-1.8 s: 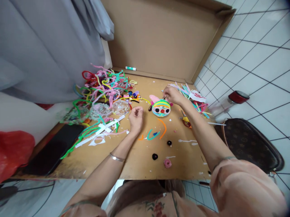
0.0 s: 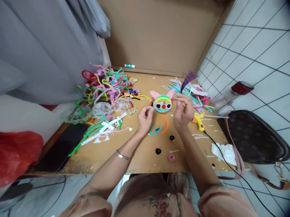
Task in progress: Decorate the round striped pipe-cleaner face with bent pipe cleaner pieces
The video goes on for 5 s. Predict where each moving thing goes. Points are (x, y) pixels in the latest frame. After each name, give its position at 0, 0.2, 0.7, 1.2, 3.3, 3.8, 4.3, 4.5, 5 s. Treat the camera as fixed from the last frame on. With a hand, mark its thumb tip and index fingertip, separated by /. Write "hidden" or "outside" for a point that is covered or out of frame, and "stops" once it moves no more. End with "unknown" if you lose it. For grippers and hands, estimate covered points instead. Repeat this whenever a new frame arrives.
dark purple feather: (186, 83) (183, 88) (179, 98) (175, 105) (172, 112) (172, 116) stops
left hand: (153, 109)/(153, 111) (157, 112)/(157, 113) (162, 114)/(163, 113) (154, 113)/(155, 113) unknown
right hand: (180, 102)/(175, 98) (174, 108)/(170, 107) (172, 108)/(169, 109) (175, 108)/(172, 108) (174, 112)/(172, 111) (176, 112)/(173, 111) (177, 108)/(174, 108) (177, 107)/(174, 107) (175, 107)/(172, 108)

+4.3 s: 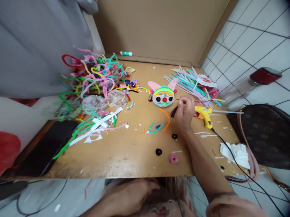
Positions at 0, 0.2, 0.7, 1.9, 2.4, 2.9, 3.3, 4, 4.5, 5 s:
dark purple feather: (174, 112) (174, 111) (173, 111) (171, 110) (172, 110) (179, 114) (175, 121) (161, 126) (153, 140) (153, 140)
long orange pipe cleaner: (169, 118) (169, 118) (169, 118) (169, 118) (169, 118) (169, 118) (169, 118) (169, 118) (165, 119) (164, 109)
left hand: (153, 197)/(162, 201) (156, 175)/(163, 182) (153, 106)/(152, 99) (153, 104)/(151, 96) (152, 105)/(150, 95) unknown
right hand: (182, 101)/(178, 102) (181, 100)/(178, 101) (178, 100)/(176, 101) (172, 102)/(170, 102) (174, 101)/(172, 102) (181, 97)/(181, 100) (169, 105)/(170, 108) (169, 109)/(169, 112) (170, 119)/(168, 121) (169, 111)/(168, 113)

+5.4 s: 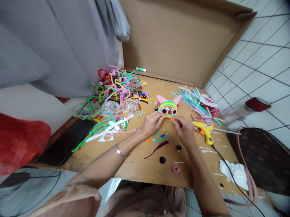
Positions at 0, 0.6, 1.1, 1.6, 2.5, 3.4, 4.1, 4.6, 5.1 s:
long orange pipe cleaner: (170, 118) (170, 113) (161, 95) (159, 93) (159, 95) (159, 95) (157, 95) (155, 97) (160, 108)
left hand: (164, 116)/(165, 117) (162, 113)/(161, 115) (156, 103)/(157, 105) (157, 103)/(155, 102) (159, 102)/(159, 104) (159, 103)/(159, 104) (154, 102)/(153, 100) (150, 98)/(151, 100) (158, 107)/(156, 113)
right hand: (174, 121)/(172, 120) (175, 120)/(173, 118) (171, 99)/(167, 100) (167, 95)/(164, 94) (168, 97)/(164, 97) (169, 98)/(164, 99) (166, 97)/(163, 98) (166, 102)/(162, 102) (165, 112)/(165, 110)

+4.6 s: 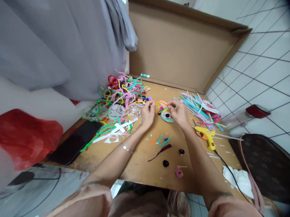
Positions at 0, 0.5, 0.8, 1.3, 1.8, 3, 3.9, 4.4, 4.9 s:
long orange pipe cleaner: (160, 102) (164, 112) (164, 115) (162, 115) (163, 113) (160, 116) (162, 115) (163, 103) (160, 98)
left hand: (154, 103)/(156, 105) (162, 112)/(160, 117) (161, 114)/(159, 118) (161, 114)/(159, 118) (163, 113)/(160, 117) (160, 112)/(159, 114) (161, 112)/(160, 113) (163, 99)/(161, 102) (160, 98)/(159, 101)
right hand: (169, 107)/(166, 107) (168, 117)/(169, 115) (168, 120)/(168, 120) (166, 122)/(166, 122) (168, 120)/(169, 119) (165, 121)/(165, 119) (167, 120)/(166, 119) (167, 102)/(163, 102) (164, 101)/(163, 102)

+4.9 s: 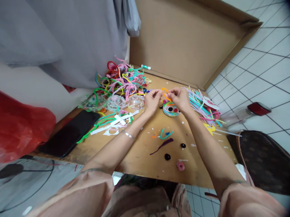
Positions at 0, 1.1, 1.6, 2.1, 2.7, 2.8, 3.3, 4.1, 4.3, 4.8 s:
left hand: (163, 91)/(163, 94) (162, 101)/(162, 103) (163, 101)/(163, 103) (165, 100)/(164, 102) (166, 100)/(164, 101) (165, 100)/(164, 101) (163, 99)/(162, 99) (164, 98)/(164, 99) (165, 97)/(164, 100) (168, 96)/(165, 101)

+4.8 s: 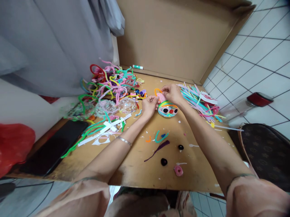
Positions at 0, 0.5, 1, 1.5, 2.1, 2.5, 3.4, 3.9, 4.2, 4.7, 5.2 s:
long orange pipe cleaner: (156, 89) (156, 91) (158, 92) (158, 93) (157, 91) (155, 94) (163, 108) (163, 104) (162, 104) (161, 104) (159, 99)
left hand: (161, 95)/(159, 101) (160, 97)/(158, 102) (159, 99)/(159, 101) (159, 98)/(158, 101) (159, 97)/(158, 101) (153, 94)/(153, 100) (165, 100)/(160, 107) (165, 99)/(160, 106) (163, 98)/(158, 105) (161, 99)/(158, 104) (158, 97)/(156, 102)
right hand: (164, 93)/(160, 92) (166, 93)/(158, 89) (169, 94)/(162, 91) (169, 95)/(161, 92) (167, 93)/(158, 90) (165, 95)/(156, 92) (163, 100)/(162, 102) (165, 97)/(163, 101) (163, 97)/(162, 102) (162, 98)/(163, 103) (163, 97)/(160, 97)

